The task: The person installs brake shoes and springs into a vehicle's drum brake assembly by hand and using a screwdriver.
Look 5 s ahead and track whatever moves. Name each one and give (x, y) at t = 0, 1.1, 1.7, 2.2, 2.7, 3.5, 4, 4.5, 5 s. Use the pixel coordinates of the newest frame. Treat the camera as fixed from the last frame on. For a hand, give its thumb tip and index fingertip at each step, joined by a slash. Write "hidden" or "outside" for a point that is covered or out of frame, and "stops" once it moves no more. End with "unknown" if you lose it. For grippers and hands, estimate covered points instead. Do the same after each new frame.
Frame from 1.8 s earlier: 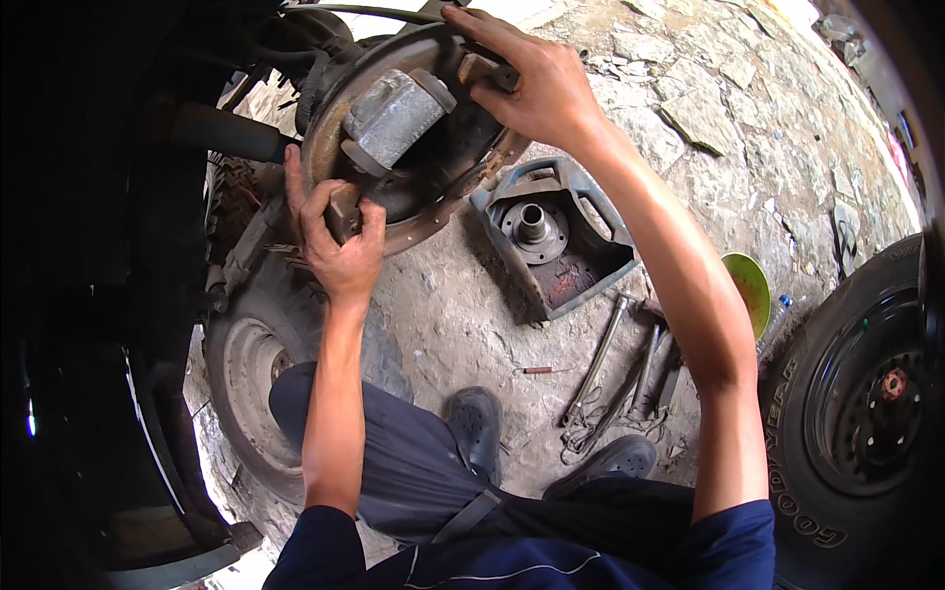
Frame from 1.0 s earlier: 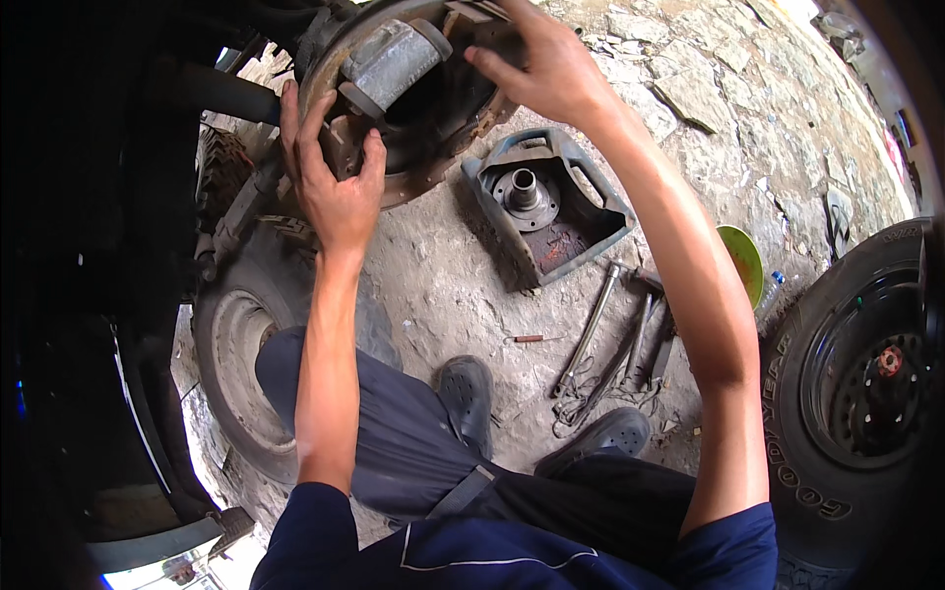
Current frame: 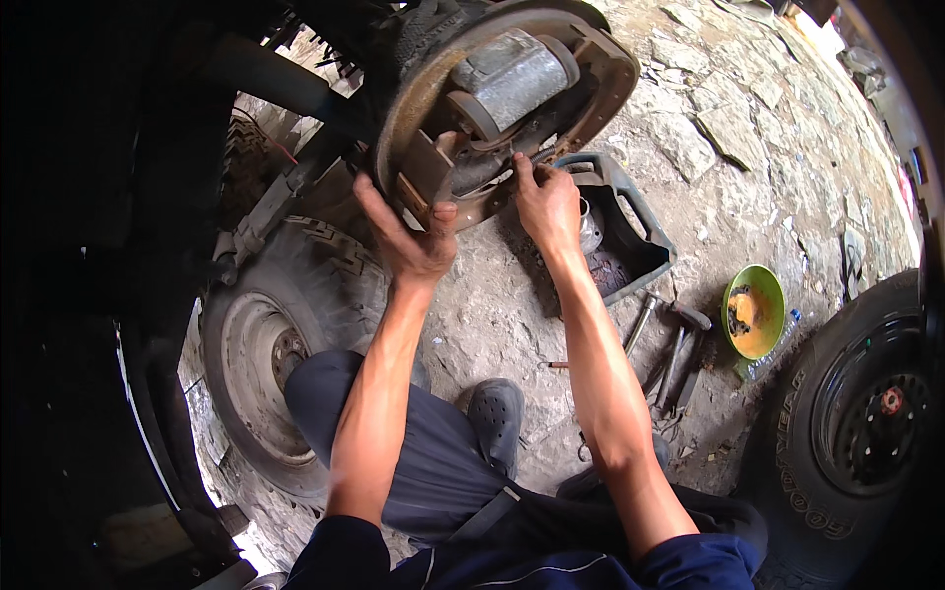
dark-handled flat screwdriver: (681, 311) (681, 311) (681, 311) (681, 311) (683, 316) (702, 312) (647, 333) (600, 281) (583, 204)
left hand: (454, 209)/(364, 162) (427, 200)/(357, 168) (459, 195)/(355, 163) (506, 218)/(439, 173) (549, 266)/(536, 220) (606, 312)/(597, 259) (564, 281)/(570, 267) (513, 238)/(519, 250) (506, 221)/(517, 239)
right hand: (519, 154)/(526, 184) (576, 216)/(576, 236) (677, 310)/(684, 319) (709, 340)/(704, 350) (679, 319)/(695, 312) (688, 320)/(701, 289) (641, 338)/(647, 297) (630, 286)/(642, 234) (611, 181)/(622, 171)

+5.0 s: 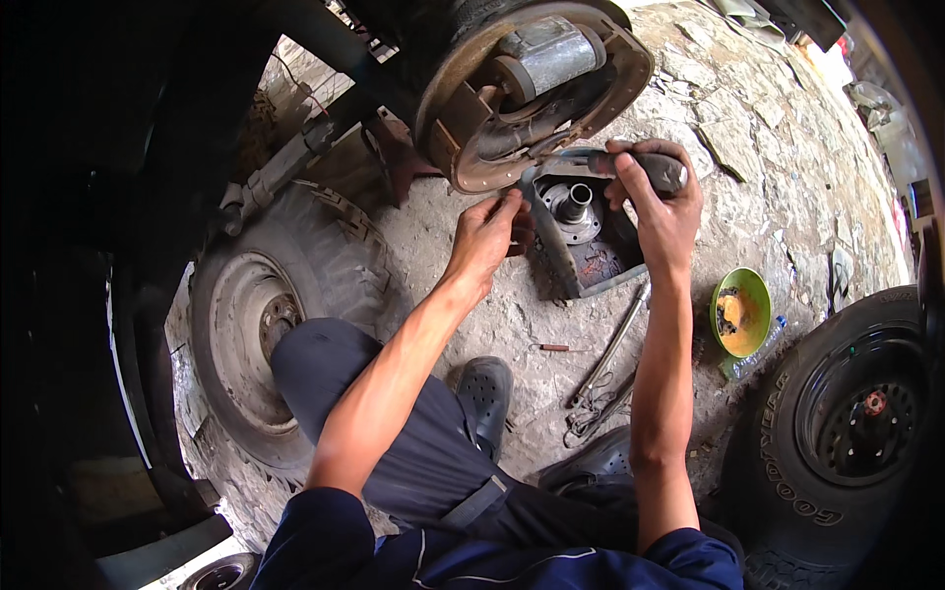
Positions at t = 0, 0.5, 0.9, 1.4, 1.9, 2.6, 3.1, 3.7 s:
dark-handled flat screwdriver: (605, 162) (659, 175) (640, 188) (609, 199) (605, 197) (572, 180) (568, 167) (534, 144)
rusty curved brake shoe: (470, 173) (470, 173) (457, 166) (446, 168) (453, 170) (460, 166) (456, 156) (445, 145)
left hand: (519, 192)/(527, 212) (566, 172)/(554, 122) (563, 151)/(552, 131) (558, 152)/(549, 143) (556, 152)/(550, 138) (556, 150)/(555, 135) (550, 118)/(546, 143) (492, 123)/(526, 142)
right hand: (624, 158)/(633, 152) (688, 184)/(678, 178) (657, 207)/(646, 196) (619, 219)/(615, 206) (619, 204)/(611, 191) (586, 186)/(578, 170) (581, 163)/(563, 154) (536, 133)/(541, 139)

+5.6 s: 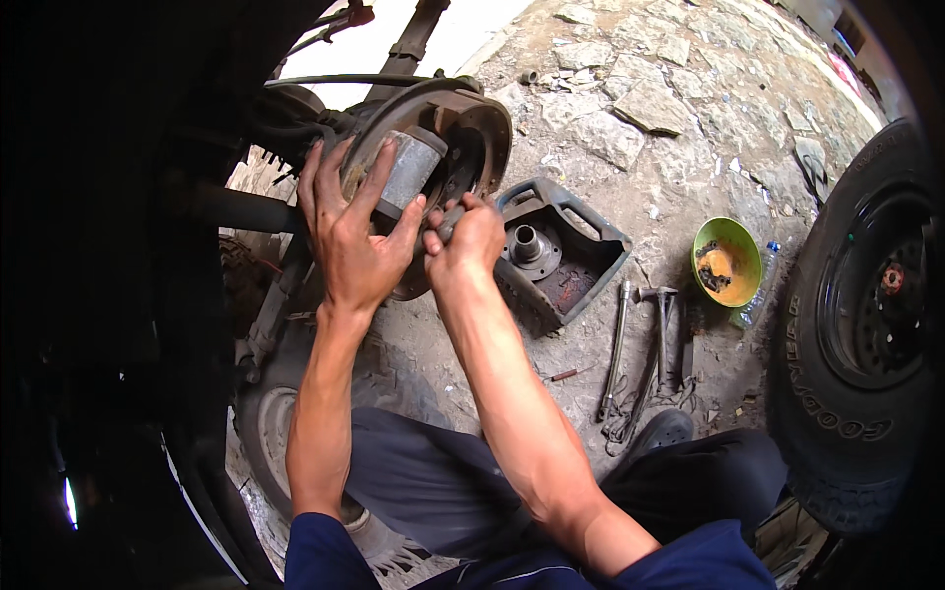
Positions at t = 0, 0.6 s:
dark-handled flat screwdriver: (455, 215) (510, 242)
rusty curved brake shoe: (493, 136) (518, 160)
right hand: (473, 193)/(480, 193) (522, 229)/(511, 234)

